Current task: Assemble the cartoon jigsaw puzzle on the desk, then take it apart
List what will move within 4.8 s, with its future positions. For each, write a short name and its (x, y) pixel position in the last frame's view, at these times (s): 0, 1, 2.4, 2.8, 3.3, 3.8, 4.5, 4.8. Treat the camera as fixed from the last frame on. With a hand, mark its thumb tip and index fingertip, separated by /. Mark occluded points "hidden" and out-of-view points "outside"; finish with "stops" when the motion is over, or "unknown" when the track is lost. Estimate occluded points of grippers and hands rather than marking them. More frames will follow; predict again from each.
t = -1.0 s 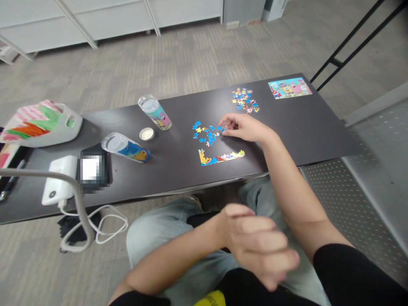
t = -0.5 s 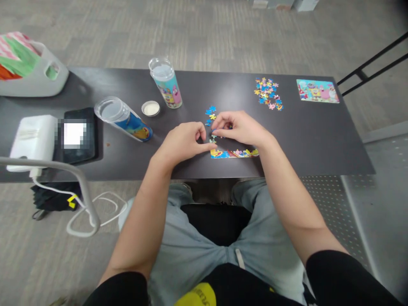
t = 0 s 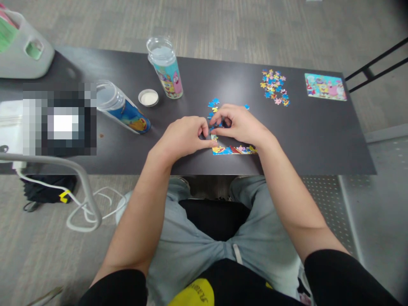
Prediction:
blue jigsaw edge piece: hidden hidden (203, 110) (203, 110) (203, 110) (203, 110) (208, 108) (213, 105)
left hand: (214, 145)/(203, 139) (212, 122)/(207, 121) (202, 114)/(200, 109) (201, 116)/(195, 115) (200, 115)/(200, 112) (200, 110)/(199, 108) (208, 116)/(207, 109) (216, 113)/(216, 107)
right hand: (213, 131)/(211, 128) (233, 132)/(227, 130) (252, 111)/(248, 106) (251, 114)/(250, 110) (250, 115)/(250, 111) (256, 110)/(251, 108) (250, 114)/(250, 111) (251, 116)/(247, 108)

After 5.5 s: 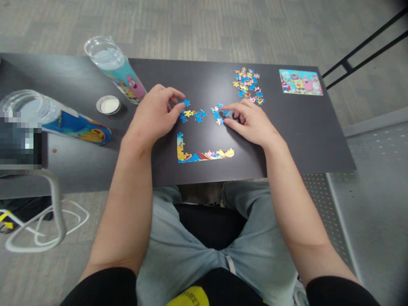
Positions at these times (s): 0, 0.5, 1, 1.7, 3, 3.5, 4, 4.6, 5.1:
left hand: (184, 108)/(185, 102) (179, 111)/(180, 107) (176, 116)/(175, 115) (177, 114)/(174, 111) (176, 110)/(174, 112) (173, 105)/(174, 111) (171, 111)/(173, 113) (170, 114)/(172, 114) (172, 111)/(172, 113)
right hand: (226, 122)/(218, 114) (227, 120)/(222, 113) (226, 119)/(222, 114) (223, 120)/(229, 116) (228, 119)/(227, 112) (228, 115)/(226, 112) (228, 114)/(226, 112) (228, 114)/(225, 114) (227, 120)/(230, 116)

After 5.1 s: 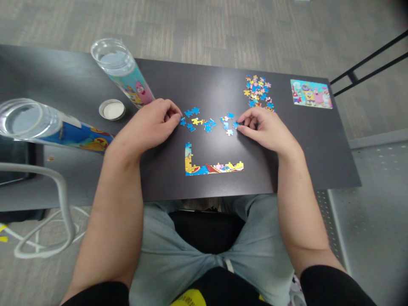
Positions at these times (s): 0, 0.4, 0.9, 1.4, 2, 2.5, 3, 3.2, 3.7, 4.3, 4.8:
blue jigsaw corner piece: (231, 116) (231, 116) (231, 116) (231, 116) (231, 116) (231, 116) (236, 116) (233, 121) (233, 120) (185, 143) (184, 143)
left hand: (180, 117)/(180, 120) (180, 121)/(180, 120) (182, 125)/(181, 121) (182, 125)/(181, 120) (183, 124)/(182, 121) (185, 123)/(182, 120) (188, 125)/(184, 120) (190, 125)/(184, 120) (186, 132)/(180, 124) (191, 150)/(181, 124) (192, 149)/(182, 123)
right hand: (237, 130)/(240, 126) (239, 128)/(237, 122) (237, 129)/(238, 126) (237, 130)/(239, 128) (240, 127)/(238, 127) (239, 128)/(235, 125) (236, 122)/(233, 116) (232, 122)/(231, 121) (235, 122)/(237, 119) (193, 140)/(191, 141) (197, 134)/(194, 133)

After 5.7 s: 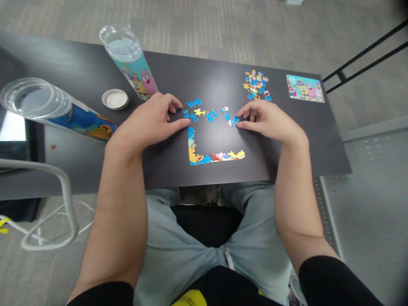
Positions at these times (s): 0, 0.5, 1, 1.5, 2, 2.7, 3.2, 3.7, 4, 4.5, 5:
blue jigsaw edge piece: (186, 114) (186, 114) (189, 113) (199, 129) (201, 133) (197, 132) stops
blue jigsaw edge piece: (236, 120) (237, 120) (238, 118) hidden hidden (239, 118) (239, 118) (239, 118) (238, 117) (231, 121) (214, 128)
left hand: (189, 124)/(181, 111) (187, 119)/(185, 113) (190, 121)/(188, 112) (206, 128)/(199, 124) (194, 132)/(187, 128) (194, 133)/(189, 131) (194, 133)/(189, 131) (195, 125)/(186, 127) (196, 124)/(186, 126) (196, 126)/(187, 126) (193, 123)/(186, 125)
right hand: (236, 128)/(237, 120) (232, 128)/(237, 120) (236, 126)/(239, 119) (217, 126)/(221, 122) (202, 139)/(202, 133) (197, 137)/(196, 131) (196, 137)/(194, 133) (245, 111)/(247, 107) (233, 122)/(240, 117) (228, 120)/(233, 116) (213, 132)/(214, 125)

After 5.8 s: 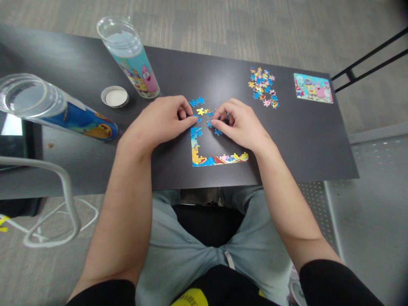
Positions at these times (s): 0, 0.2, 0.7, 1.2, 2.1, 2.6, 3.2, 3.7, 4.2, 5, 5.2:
blue jigsaw edge piece: (210, 124) (210, 124) (205, 130) stops
blue jigsaw edge piece: (198, 119) (198, 119) (198, 119) (198, 119) (198, 119) (199, 120) (208, 117) (211, 129) (209, 129) stops
left hand: (198, 123)/(190, 120) (200, 126)/(192, 120) (199, 130)/(192, 120) (199, 130)/(191, 121) (198, 129)/(192, 119) (195, 124)/(196, 119) (209, 120)/(204, 115) (203, 128)/(196, 123) (202, 132)/(195, 127) stops
right hand: (210, 124)/(212, 123) (210, 129)/(208, 124) (204, 135)/(206, 131) (203, 135)/(203, 132) (220, 135)/(221, 129) (220, 126)/(221, 124) (213, 127)/(213, 118) (209, 127)/(207, 123) (211, 135)/(211, 129) (208, 136)/(207, 128) (209, 134)/(207, 130)

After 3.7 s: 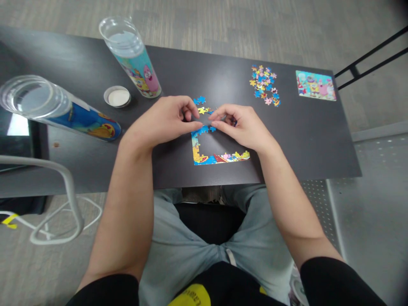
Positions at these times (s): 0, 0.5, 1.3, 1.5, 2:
right hand: (211, 125)/(208, 122) (212, 134)/(212, 128) (210, 135)/(208, 127) (210, 133)/(208, 129) (211, 130)/(207, 129)

